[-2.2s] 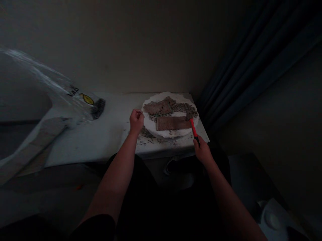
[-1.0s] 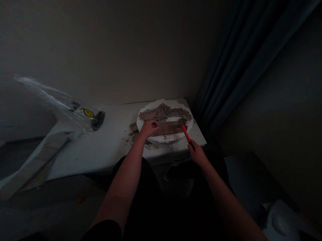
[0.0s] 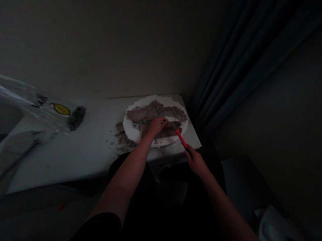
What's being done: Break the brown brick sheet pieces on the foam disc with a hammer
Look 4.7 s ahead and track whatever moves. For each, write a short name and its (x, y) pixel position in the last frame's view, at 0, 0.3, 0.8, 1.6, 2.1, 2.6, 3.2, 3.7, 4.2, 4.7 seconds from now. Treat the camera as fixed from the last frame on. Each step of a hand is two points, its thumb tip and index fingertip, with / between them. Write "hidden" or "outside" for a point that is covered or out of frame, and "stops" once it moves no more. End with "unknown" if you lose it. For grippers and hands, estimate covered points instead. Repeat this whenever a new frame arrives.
red and black handled hammer: (181, 139) (182, 138) (181, 128) (179, 128) (177, 130) (179, 128) (178, 128) (184, 133) (184, 140) (183, 140)
left hand: (168, 122)/(167, 123) (168, 123)/(168, 124) (169, 123)/(168, 125) (169, 124)/(168, 125) (169, 124)/(168, 125) (169, 125)/(168, 125) (163, 123)/(166, 117) (145, 115)/(146, 110) (129, 150)/(131, 148) (129, 149)/(131, 146)
right hand: (185, 152)/(184, 145) (186, 150)/(184, 144) (182, 140)/(180, 134) (181, 140)/(180, 134) (181, 141)/(180, 135) (180, 143)/(180, 135) (179, 144)/(180, 136) (187, 148)/(185, 140) (187, 153)/(186, 146) (186, 153)/(184, 147)

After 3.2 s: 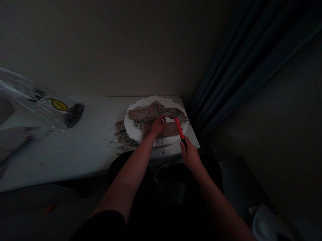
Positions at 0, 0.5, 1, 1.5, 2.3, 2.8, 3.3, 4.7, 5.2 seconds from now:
red and black handled hammer: (180, 129) (185, 134) (185, 141) (184, 141) (185, 138) (185, 139) (185, 139) (185, 139) (188, 132)
left hand: (164, 124)/(167, 119) (148, 116)/(149, 111) (129, 150)/(130, 148) (128, 149)/(131, 146) (148, 130)/(148, 129) (168, 123)/(168, 124) (170, 124)/(170, 125) stops
right hand: (180, 145)/(180, 137) (187, 149)/(186, 141) (187, 153)/(186, 147) (186, 153)/(184, 148) (189, 152)/(186, 147) (190, 151)/(187, 146) (190, 152)/(187, 147) (190, 152)/(187, 147) (190, 145)/(186, 141)

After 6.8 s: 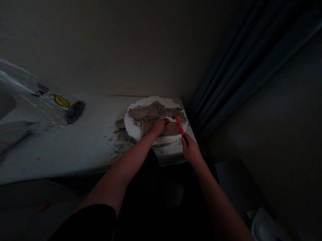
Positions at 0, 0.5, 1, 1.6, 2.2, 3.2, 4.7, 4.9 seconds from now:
red and black handled hammer: (181, 127) (180, 124) (180, 127) (179, 131) (181, 134) (183, 138) stops
left hand: (171, 123)/(170, 125) (171, 124)/(170, 125) (170, 124)/(169, 126) (165, 123)/(168, 117) (165, 122)/(168, 117) (127, 144)/(129, 143) (169, 122)/(169, 124) (169, 122)/(169, 124)
right hand: (182, 139)/(181, 133) (182, 138)/(181, 132) (180, 140)/(180, 134) (181, 142)/(181, 136) (182, 147)/(183, 140) (184, 152)/(183, 146) stops

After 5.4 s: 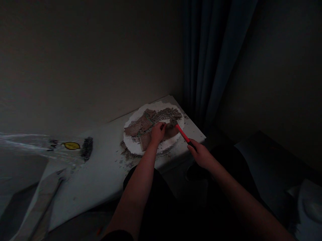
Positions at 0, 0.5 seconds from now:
red and black handled hammer: (183, 133) (174, 129)
right hand: (188, 146)/(185, 140) (177, 142)/(177, 136)

